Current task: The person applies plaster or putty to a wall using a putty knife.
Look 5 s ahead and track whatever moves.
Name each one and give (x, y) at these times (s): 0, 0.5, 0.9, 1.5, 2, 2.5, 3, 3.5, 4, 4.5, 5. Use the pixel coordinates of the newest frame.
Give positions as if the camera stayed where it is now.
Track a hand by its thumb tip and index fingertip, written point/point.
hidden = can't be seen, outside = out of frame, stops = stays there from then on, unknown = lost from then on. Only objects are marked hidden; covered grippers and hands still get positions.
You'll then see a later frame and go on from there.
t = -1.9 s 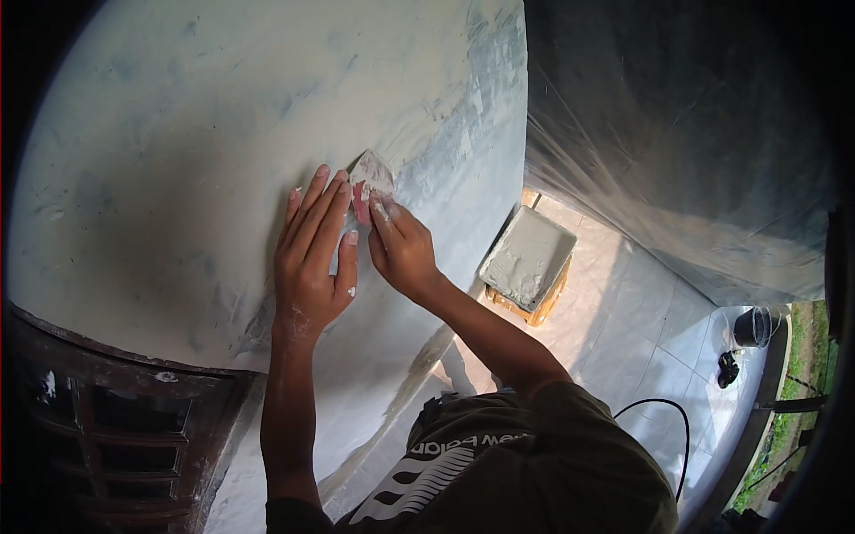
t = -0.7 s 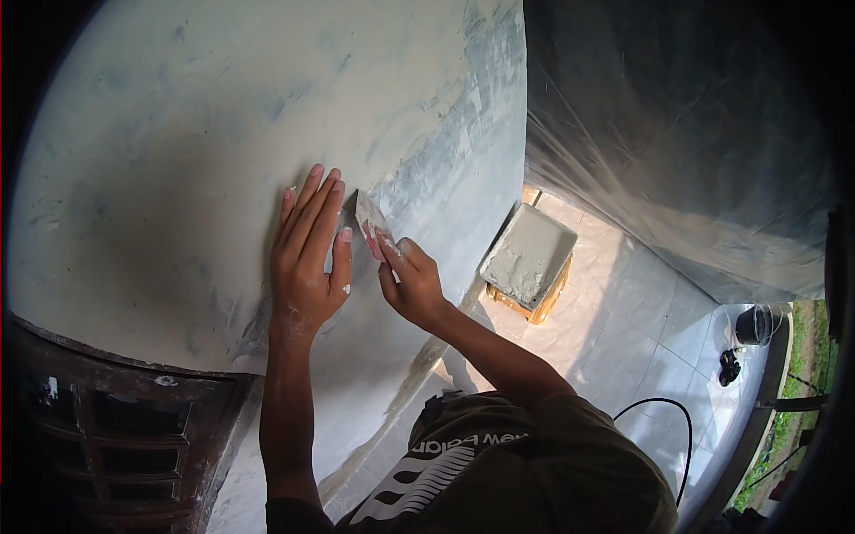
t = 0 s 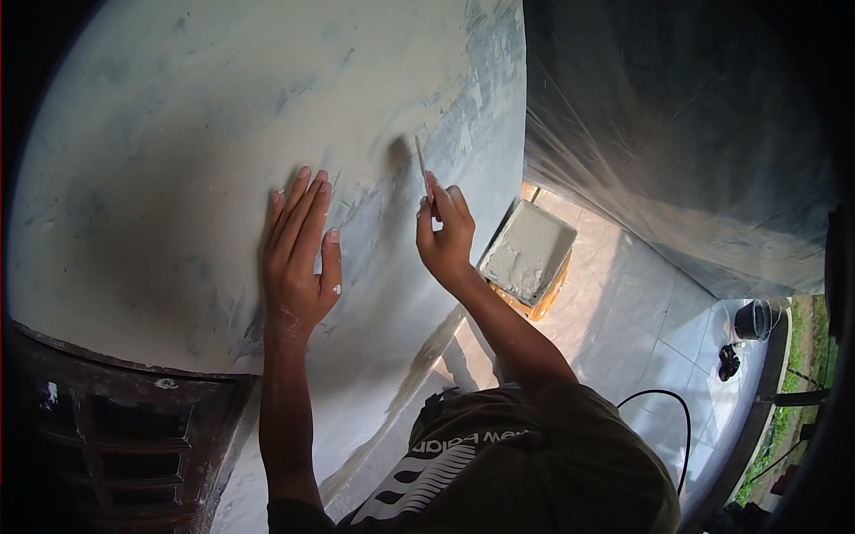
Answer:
red plaster-covered putty scraper: (423, 168) (395, 209) (388, 195) (408, 162) (441, 121) (441, 215) (514, 194) (557, 217) (548, 264) (557, 276) (569, 264)
right hand: (426, 206)/(424, 177) (409, 243)/(404, 213) (400, 230)/(395, 205) (411, 196)/(411, 169) (438, 157)/(440, 133) (450, 234)/(444, 223) (525, 208)/(517, 201) (564, 225)/(560, 222) (558, 271)/(554, 269) (563, 283)/(559, 276) (573, 268)/(571, 270)

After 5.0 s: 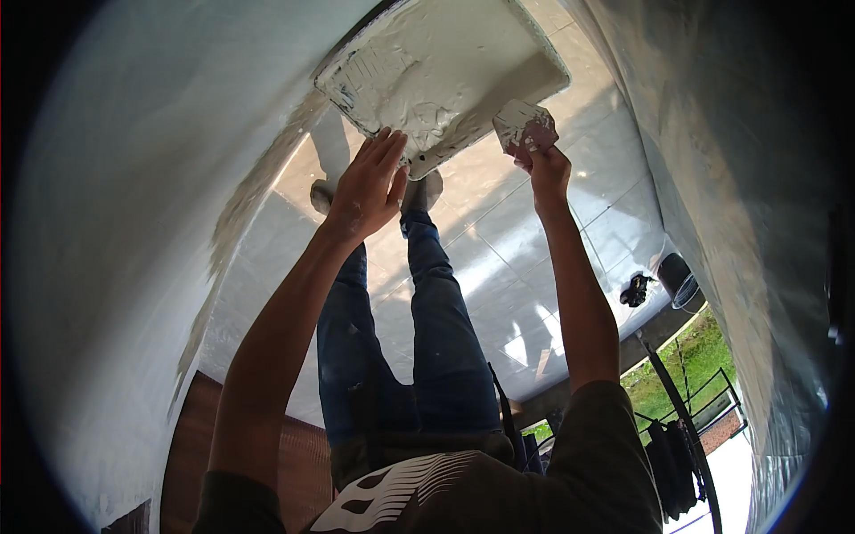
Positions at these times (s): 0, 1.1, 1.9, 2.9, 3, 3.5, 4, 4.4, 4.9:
red plaster-covered putty scraper: (524, 129) (476, 125) (436, 92) (382, 86) (371, 81) (358, 80) (392, 58) (411, 52) (384, 65)
left hand: (402, 168)/(404, 133) (376, 181)/(374, 149) (357, 159)/(351, 131) (335, 162)/(330, 136) (331, 162)/(326, 136) (331, 168)/(326, 141) (342, 169)/(335, 142) (346, 168)/(341, 140) (339, 171)/(333, 144)
right hand: (527, 144)/(521, 139) (492, 111)/(480, 108) (443, 104)/(446, 101) (375, 95)/(386, 100) (367, 89)/(378, 94) (356, 94)/(364, 86) (387, 64)/(399, 57) (407, 61)/(416, 54) (379, 73)/(387, 61)

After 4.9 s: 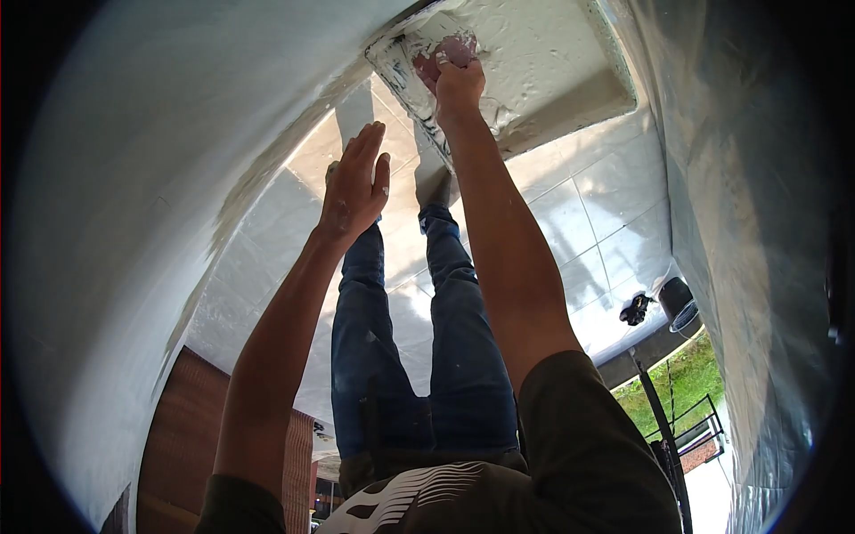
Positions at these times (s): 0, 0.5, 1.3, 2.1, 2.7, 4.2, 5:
red plaster-covered putty scraper: (444, 49) (491, 33) hidden hidden hidden hidden hidden
right hand: (438, 56)/(447, 46) (483, 51)/(491, 39) unknown

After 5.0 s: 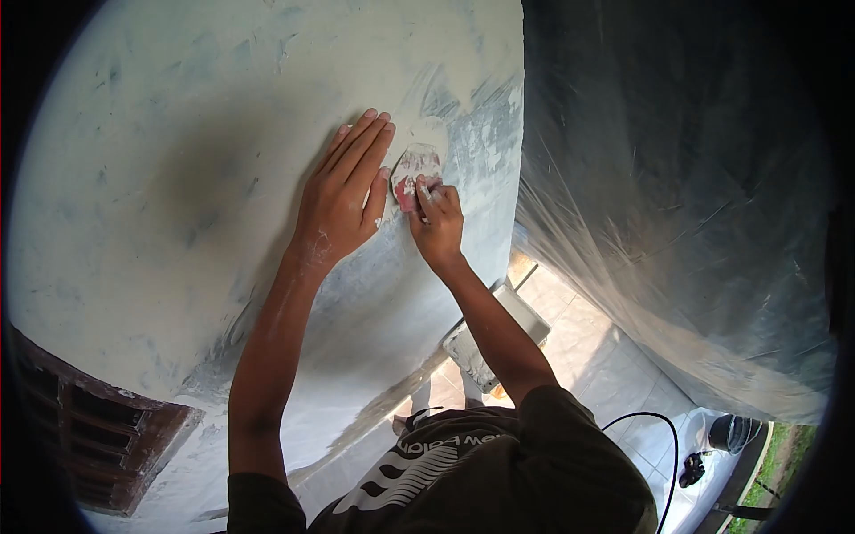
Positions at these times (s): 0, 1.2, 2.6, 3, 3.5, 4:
red plaster-covered putty scraper: (415, 176) (385, 218) (402, 219) (383, 243) (381, 233) (426, 176)
right hand: (416, 208)/(418, 180) (387, 247)/(386, 218) (400, 253)/(404, 225) (384, 269)/(384, 245) (379, 260)/(380, 232) (417, 212)/(426, 181)

